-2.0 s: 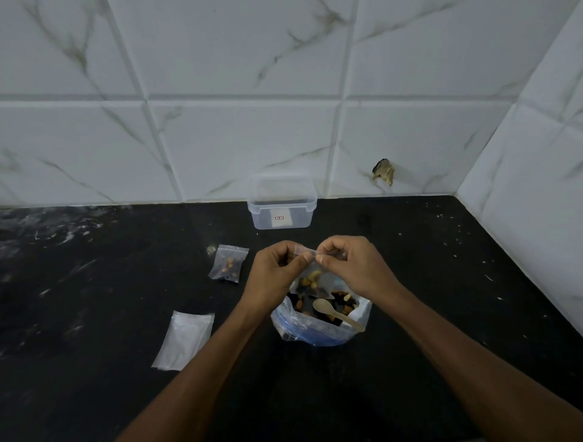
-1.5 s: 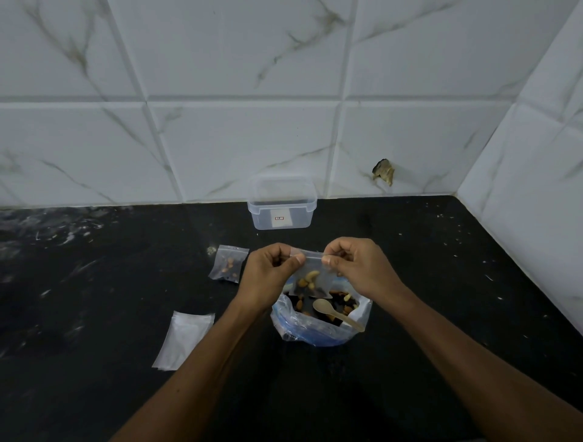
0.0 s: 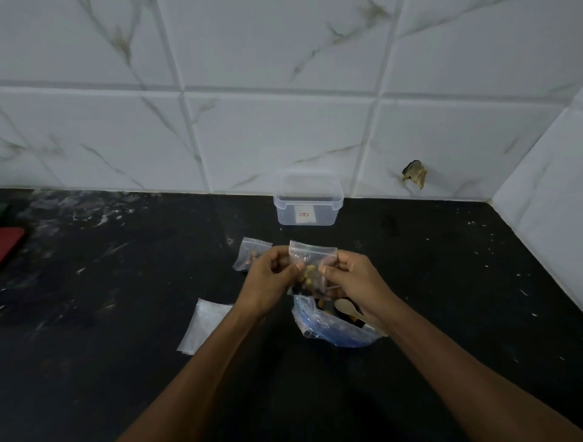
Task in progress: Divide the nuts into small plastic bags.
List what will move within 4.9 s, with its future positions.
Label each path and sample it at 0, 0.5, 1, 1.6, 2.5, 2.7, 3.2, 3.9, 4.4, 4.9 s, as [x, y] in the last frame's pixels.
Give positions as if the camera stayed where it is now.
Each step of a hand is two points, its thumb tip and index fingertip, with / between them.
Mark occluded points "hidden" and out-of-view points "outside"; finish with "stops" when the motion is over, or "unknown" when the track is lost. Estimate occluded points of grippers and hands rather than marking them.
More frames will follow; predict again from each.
small clear zip bag: [311, 267] [250, 252] [249, 266] stops
small clear zip bag: [202, 325] [202, 325] [202, 325] [202, 325] [209, 327] [212, 299] [317, 281] [345, 290] [320, 302] [317, 308]
left hand: [299, 265]/[301, 255] [235, 255]/[232, 245] [236, 266]/[235, 261] [214, 267]/[214, 259] [196, 313]/[204, 308] [215, 283]/[220, 294] [312, 271]/[320, 279] [356, 311]/[349, 268] [333, 307]/[328, 272] [330, 316]/[326, 283]
right hand: [321, 269]/[317, 269] [251, 257]/[255, 246] [252, 266]/[258, 260] [255, 263]/[257, 256] [225, 309]/[223, 307] [229, 297]/[226, 294] [315, 269]/[317, 276] [353, 274]/[354, 280] [372, 315]/[373, 316] [383, 298]/[378, 300]

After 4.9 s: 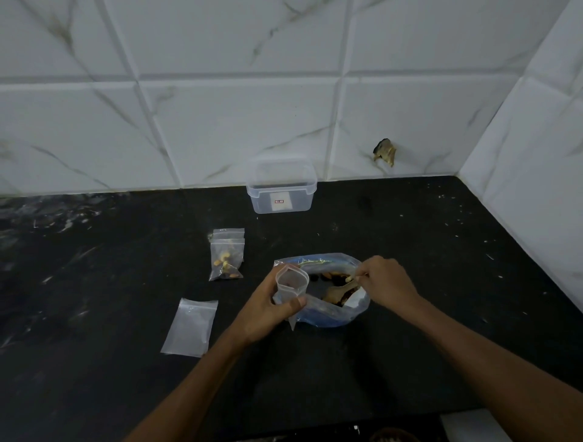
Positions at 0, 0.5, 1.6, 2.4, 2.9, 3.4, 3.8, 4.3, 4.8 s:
small clear zip bag: [291, 291] [285, 282] [300, 261] [289, 271] [289, 264] [302, 260] [306, 263] [288, 270] [291, 276]
small wooden spoon: [343, 290] [334, 287] [323, 240] [318, 282] [337, 277] [333, 238] [315, 257] [355, 277] [332, 291]
left hand: [306, 297]/[301, 266] [298, 287]/[293, 258] [317, 264]/[306, 241] [305, 277]/[297, 252] [304, 268]/[297, 242] [317, 265]/[311, 240] [325, 268]/[318, 244] [305, 272]/[297, 250] [306, 279]/[300, 255]
right hand: [359, 275]/[355, 278] [354, 280]/[349, 281] [341, 230]/[338, 237] [333, 273]/[329, 283] [365, 270]/[358, 275] [368, 224]/[359, 228] [332, 283]/[331, 274] [369, 263]/[367, 268] [347, 279]/[340, 284]

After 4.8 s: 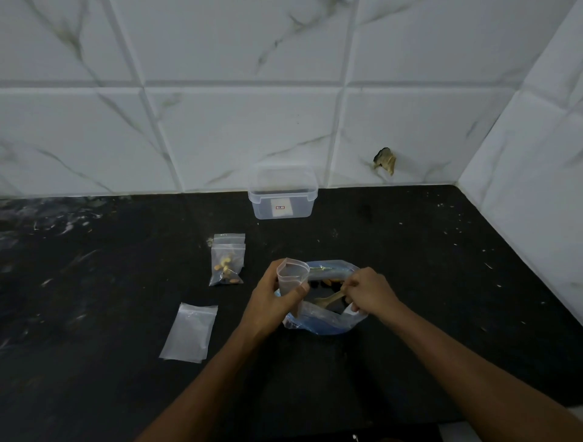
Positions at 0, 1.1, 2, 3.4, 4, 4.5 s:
small clear zip bag: [292, 283] [308, 265] [286, 274] [305, 265] [294, 263] [311, 260]
small wooden spoon: [332, 298] [328, 249] [317, 292] [316, 256] [341, 303] [337, 306]
left hand: [307, 286]/[301, 261] [323, 269]/[317, 246] [301, 277]/[296, 255] [322, 269]/[312, 245] [309, 265]/[299, 243] [326, 275]/[312, 242]
right hand: [348, 286]/[341, 291] [343, 234]/[337, 241] [334, 280]/[329, 288] [335, 263]/[336, 266] [356, 299]/[352, 307] [314, 262]/[313, 246]

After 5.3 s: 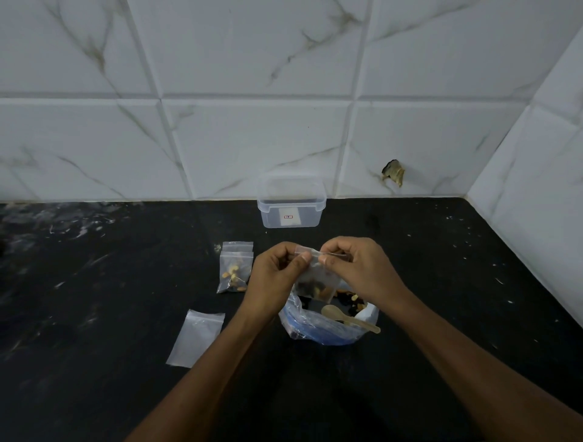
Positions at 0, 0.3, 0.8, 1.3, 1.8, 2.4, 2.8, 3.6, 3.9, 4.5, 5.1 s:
small clear zip bag: [316, 274] [317, 275] [314, 269] [315, 270] [278, 274] [229, 273] [232, 280] stops
small clear zip bag: [195, 338] [195, 338] [195, 338] [195, 338] [195, 338] [195, 338] [195, 338] [192, 341] [193, 343] [268, 290] [331, 298]
left hand: [306, 255]/[313, 256] [312, 256]/[316, 255] [301, 253]/[305, 255] [296, 254]/[300, 260] [258, 257]/[266, 263] [218, 285]/[219, 282] [223, 294]/[220, 295] [192, 343]/[182, 343] [182, 338]/[183, 341] [277, 267]/[275, 282] [313, 288]/[310, 295]
right hand: [321, 257]/[317, 259] [320, 258]/[316, 256] [329, 258]/[326, 259] [333, 259]/[329, 261] [288, 274]/[285, 264] [238, 285]/[236, 283] [239, 291]/[243, 287] [213, 328]/[219, 317] [218, 329]/[221, 320] [288, 287]/[288, 292] [342, 286]/[344, 289]

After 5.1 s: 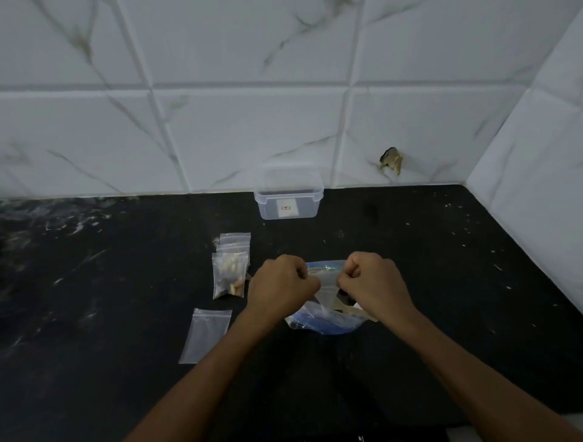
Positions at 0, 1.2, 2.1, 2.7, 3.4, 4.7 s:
small clear zip bag: [328, 287] [303, 297] [308, 306] [313, 276] [305, 269] [297, 272]
small wooden spoon: [353, 311] [354, 284] [334, 295] [351, 245] [338, 239] [346, 268]
left hand: [311, 278]/[308, 286] [317, 317]/[308, 276] [322, 322]/[313, 282] [329, 289]/[310, 254] [326, 275]/[306, 249] [317, 285]/[301, 256]
right hand: [340, 276]/[342, 278] [368, 287]/[361, 277] [352, 281]/[346, 282] [385, 234]/[375, 237] [370, 225]/[358, 223] [375, 265]/[366, 265]

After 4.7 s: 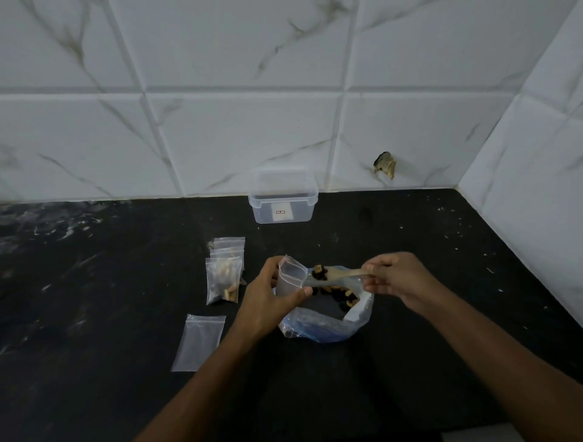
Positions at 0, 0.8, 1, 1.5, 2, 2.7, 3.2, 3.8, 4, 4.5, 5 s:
small clear zip bag: [291, 279] [295, 274] [282, 275] [287, 282] [283, 281] [299, 271] [298, 268] [287, 281] [289, 281] [286, 281] [288, 272]
small wooden spoon: [341, 272] [318, 251] [351, 267] [320, 291] [320, 295] [328, 249] [319, 250] [328, 299] [321, 299] [322, 298] [340, 253]
left hand: [312, 290]/[295, 260] [316, 281]/[300, 254] [302, 281]/[288, 259] [308, 291]/[294, 265] [301, 289]/[290, 265] [316, 280]/[303, 249] [320, 274]/[304, 248] [305, 286]/[295, 265] [308, 289]/[298, 265] [306, 288]/[295, 262] [305, 279]/[294, 253]
right hand: [369, 269]/[360, 269] [341, 255]/[331, 244] [375, 253]/[367, 255] [339, 284]/[331, 292] [336, 292]/[328, 291] [361, 235]/[351, 236] [343, 256]/[334, 248] [342, 286]/[336, 288] [335, 289]/[328, 293] [339, 290]/[332, 290] [371, 247]/[362, 248]

